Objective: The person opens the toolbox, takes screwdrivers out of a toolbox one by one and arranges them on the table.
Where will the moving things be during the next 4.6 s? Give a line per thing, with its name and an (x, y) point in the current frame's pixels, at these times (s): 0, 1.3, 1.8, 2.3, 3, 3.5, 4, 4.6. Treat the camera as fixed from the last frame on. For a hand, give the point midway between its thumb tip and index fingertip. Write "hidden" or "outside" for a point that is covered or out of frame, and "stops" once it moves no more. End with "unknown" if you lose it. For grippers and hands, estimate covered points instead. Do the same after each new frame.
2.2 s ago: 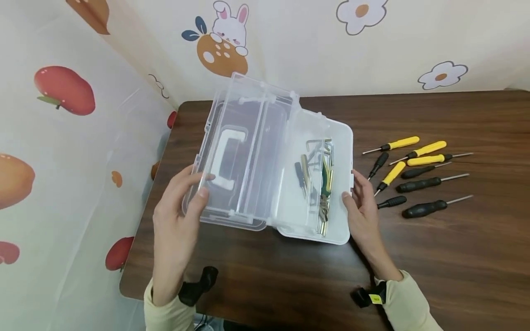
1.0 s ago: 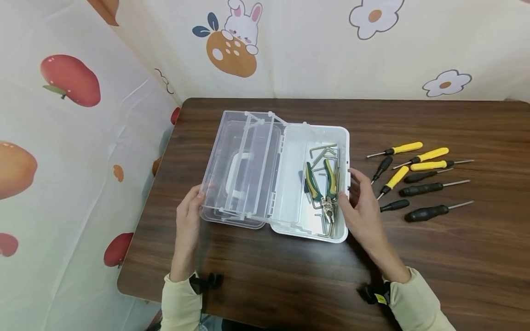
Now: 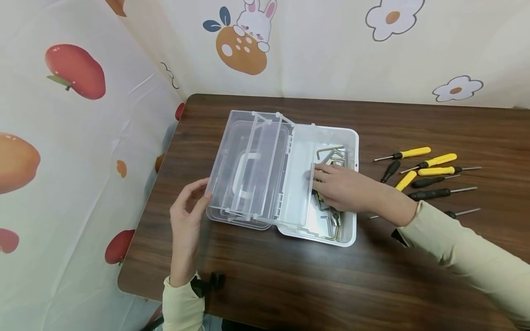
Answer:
small black screwdriver: hidden hidden hidden hidden (429, 172) (465, 195) (465, 201) (468, 199)
right hand: (316, 191) (314, 193) (320, 196) (328, 187) (430, 174) (473, 196) (476, 202) (462, 191)

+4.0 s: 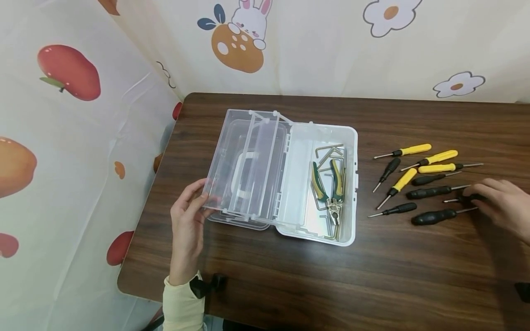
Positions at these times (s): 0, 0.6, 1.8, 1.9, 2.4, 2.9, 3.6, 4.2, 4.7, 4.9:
white toolbox with clear lid: (291, 177) (291, 178) (290, 177) (290, 177) (294, 175) (299, 174) (313, 175) (319, 173) stops
left hand: (206, 186) (205, 187) (209, 192) (210, 194) (203, 190) (223, 192) (322, 220) (361, 240) (354, 238) (353, 238)
right hand: (476, 199) (463, 189) (355, 208) (355, 209) (354, 209) (355, 209) (355, 208) (361, 204) (370, 161) (363, 150)

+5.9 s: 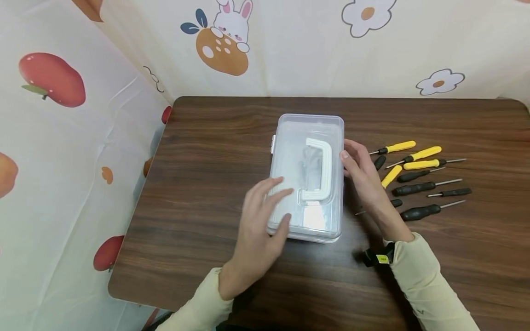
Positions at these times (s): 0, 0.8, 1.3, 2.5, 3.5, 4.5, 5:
left hand: (293, 205) (270, 202) (270, 202) (271, 202) (270, 201) (277, 209) (258, 196)
right hand: (343, 145) (344, 162) (354, 170) (347, 171) (353, 135) (328, 114) (338, 122)

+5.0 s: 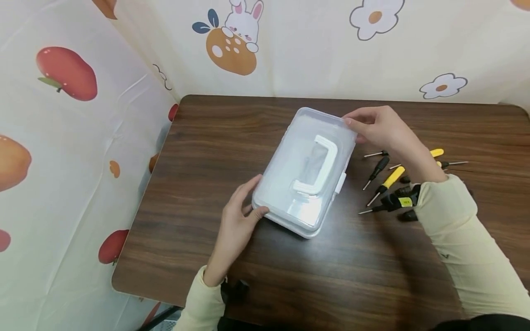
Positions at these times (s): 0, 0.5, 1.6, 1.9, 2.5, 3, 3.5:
white toolbox with clear lid: (306, 171) (300, 165) (298, 177) (298, 175) (300, 174) (301, 167) (308, 146)
left hand: (265, 193) (240, 167) (246, 201) (246, 196) (239, 196) (244, 188) (253, 158)
right hand: (344, 122) (356, 140) (361, 177) (362, 172) (361, 180) (360, 181) (364, 156)

